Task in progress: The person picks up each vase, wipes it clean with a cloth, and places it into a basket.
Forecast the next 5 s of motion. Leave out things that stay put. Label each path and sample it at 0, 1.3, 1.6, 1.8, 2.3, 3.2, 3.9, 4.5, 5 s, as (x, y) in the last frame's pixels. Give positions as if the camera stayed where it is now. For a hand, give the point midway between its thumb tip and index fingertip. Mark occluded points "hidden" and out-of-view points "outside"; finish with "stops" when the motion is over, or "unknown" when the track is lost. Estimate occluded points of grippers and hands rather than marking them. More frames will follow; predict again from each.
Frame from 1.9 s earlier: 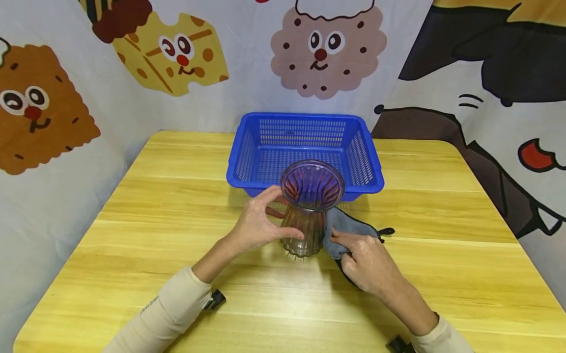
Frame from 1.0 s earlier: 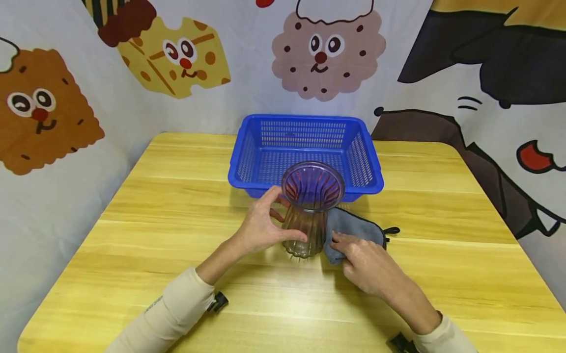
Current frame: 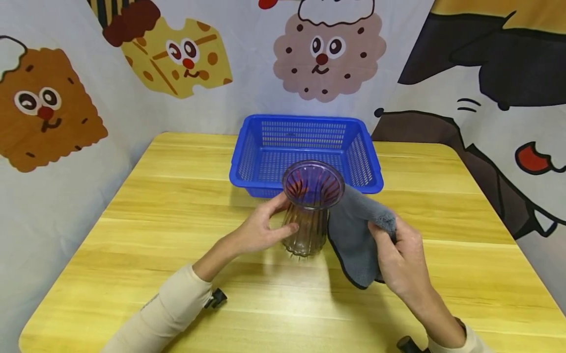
gray cleaning cloth: (358, 233) (337, 236) stops
left hand: (301, 207) (304, 211) stops
right hand: (371, 216) (341, 224) (342, 226) (342, 227) (344, 230) (344, 231) (343, 236) stops

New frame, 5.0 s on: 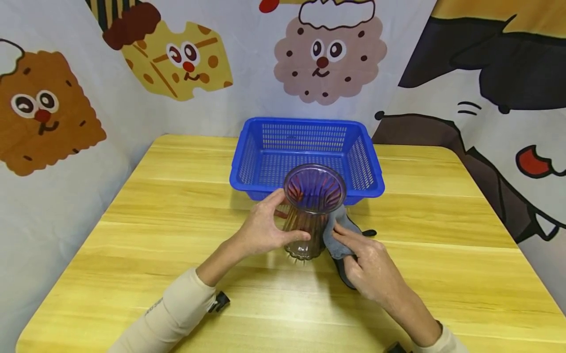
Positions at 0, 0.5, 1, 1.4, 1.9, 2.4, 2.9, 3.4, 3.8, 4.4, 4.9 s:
gray cleaning cloth: (341, 242) (343, 242) (345, 239) (350, 239) (352, 240) (354, 240) (353, 240) (353, 250) (360, 233) (343, 226) (341, 227)
left hand: (308, 216) (308, 217) (307, 217) (307, 217) (306, 219) (307, 219) (307, 218) (302, 205) (304, 212) stops
right hand: (342, 243) (341, 245) (340, 247) (339, 250) (339, 254) (340, 254) (339, 254) (350, 235) (373, 221) (349, 216) (343, 218)

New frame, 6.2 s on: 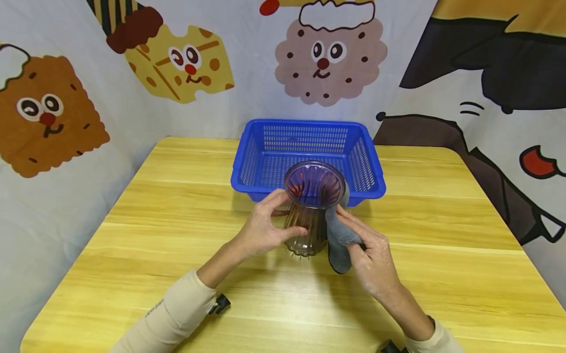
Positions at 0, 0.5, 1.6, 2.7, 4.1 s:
gray cleaning cloth: (340, 230) (339, 232) (340, 234) (340, 239) (345, 242)
right hand: (344, 227) (345, 229) (345, 233) (342, 234) (341, 242)

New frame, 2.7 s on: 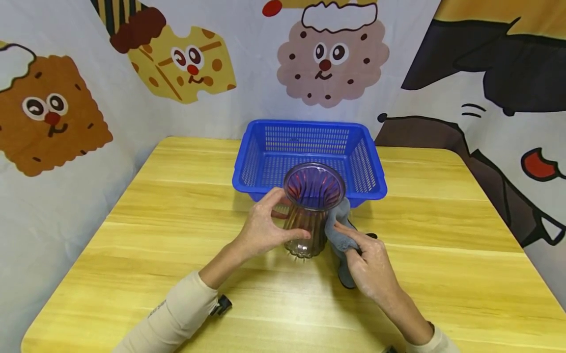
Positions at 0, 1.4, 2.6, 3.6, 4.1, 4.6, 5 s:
gray cleaning cloth: (341, 239) (346, 242) (352, 252) (338, 242) stops

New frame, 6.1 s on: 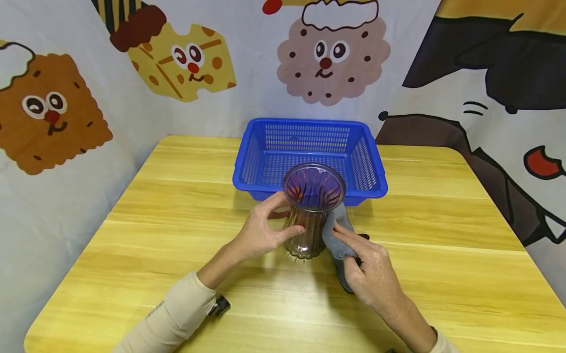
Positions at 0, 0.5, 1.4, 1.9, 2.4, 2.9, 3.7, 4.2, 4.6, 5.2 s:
gray cleaning cloth: (339, 243) (340, 243) (343, 243) (347, 241) (350, 241) (353, 241) (350, 254) (341, 240) stops
right hand: (344, 243) (344, 245) (342, 247) (339, 250) (339, 252) (341, 260) (357, 233) (349, 221) (344, 223) (342, 228)

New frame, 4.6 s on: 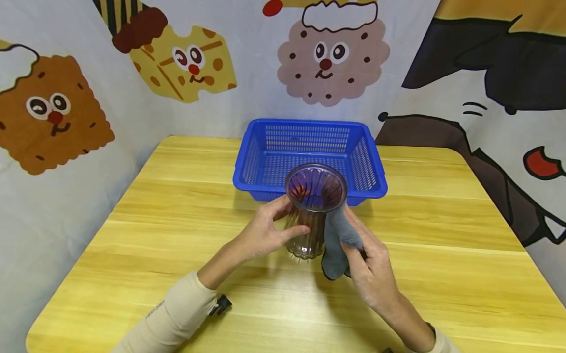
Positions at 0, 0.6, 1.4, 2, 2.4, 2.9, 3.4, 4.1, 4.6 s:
gray cleaning cloth: (339, 239) (339, 239) (339, 239) (339, 241) (340, 242) (342, 242) (344, 242) (351, 237) (353, 237)
right hand: (345, 223) (342, 229) (345, 234) (345, 237) (347, 239) (347, 243) (345, 245) (343, 249) (342, 251)

